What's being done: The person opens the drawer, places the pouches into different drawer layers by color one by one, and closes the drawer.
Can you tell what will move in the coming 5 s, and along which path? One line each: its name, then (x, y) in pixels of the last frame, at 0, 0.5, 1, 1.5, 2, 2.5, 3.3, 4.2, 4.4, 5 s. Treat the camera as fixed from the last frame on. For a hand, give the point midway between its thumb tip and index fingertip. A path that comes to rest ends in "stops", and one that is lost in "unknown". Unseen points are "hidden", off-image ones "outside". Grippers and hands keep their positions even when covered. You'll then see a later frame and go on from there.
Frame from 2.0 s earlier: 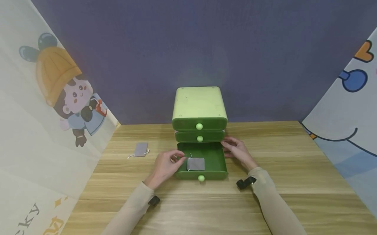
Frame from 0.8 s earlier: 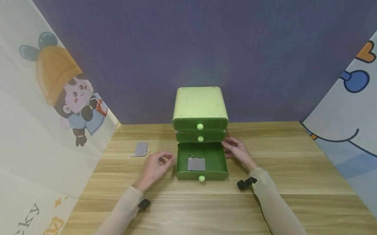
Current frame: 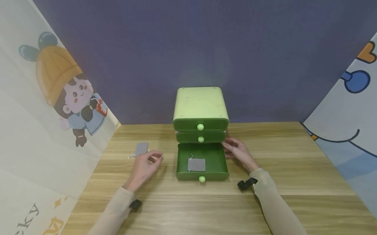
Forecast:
left hand: (163, 158) (153, 157) (148, 154) (143, 150) (141, 149) (141, 150) stops

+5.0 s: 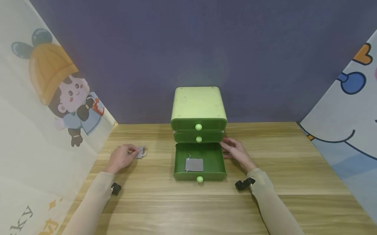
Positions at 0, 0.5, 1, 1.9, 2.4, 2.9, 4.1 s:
gray drawstring pouch: (140, 152) (143, 151) (146, 149) (154, 150) (160, 151) (167, 151) (180, 153)
left hand: (138, 152) (141, 151) (145, 148) (153, 151) (158, 153) (166, 153) (179, 156)

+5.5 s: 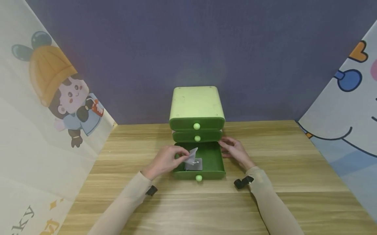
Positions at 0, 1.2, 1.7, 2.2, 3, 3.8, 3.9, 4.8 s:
gray drawstring pouch: (191, 157) (197, 158) stops
left hand: (190, 159) (196, 160) (197, 159) (198, 160) (197, 160) (197, 162) (197, 162) (200, 171)

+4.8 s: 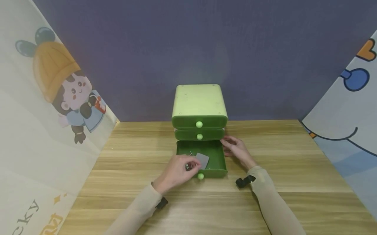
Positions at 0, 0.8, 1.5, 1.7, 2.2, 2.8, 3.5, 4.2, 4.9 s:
left hand: (202, 169) (206, 179) (206, 181) (205, 180) (203, 176) (203, 174) (204, 172) stops

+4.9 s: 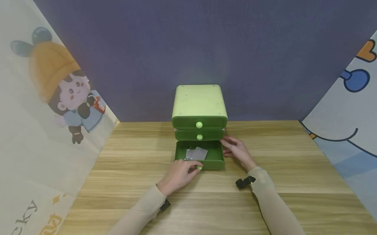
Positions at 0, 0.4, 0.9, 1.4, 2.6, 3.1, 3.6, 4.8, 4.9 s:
left hand: (203, 170) (204, 169) (204, 168) (204, 168) (204, 164) (204, 163) (204, 163) (204, 160) (204, 160)

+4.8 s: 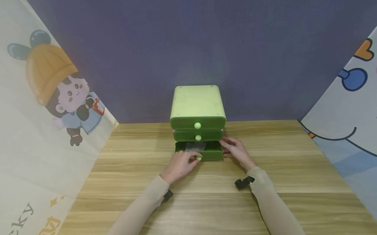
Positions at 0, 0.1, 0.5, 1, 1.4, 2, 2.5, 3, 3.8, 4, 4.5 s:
left hand: (203, 160) (202, 160) (202, 159) (202, 157) (202, 155) (202, 154) (202, 153) (202, 151) stops

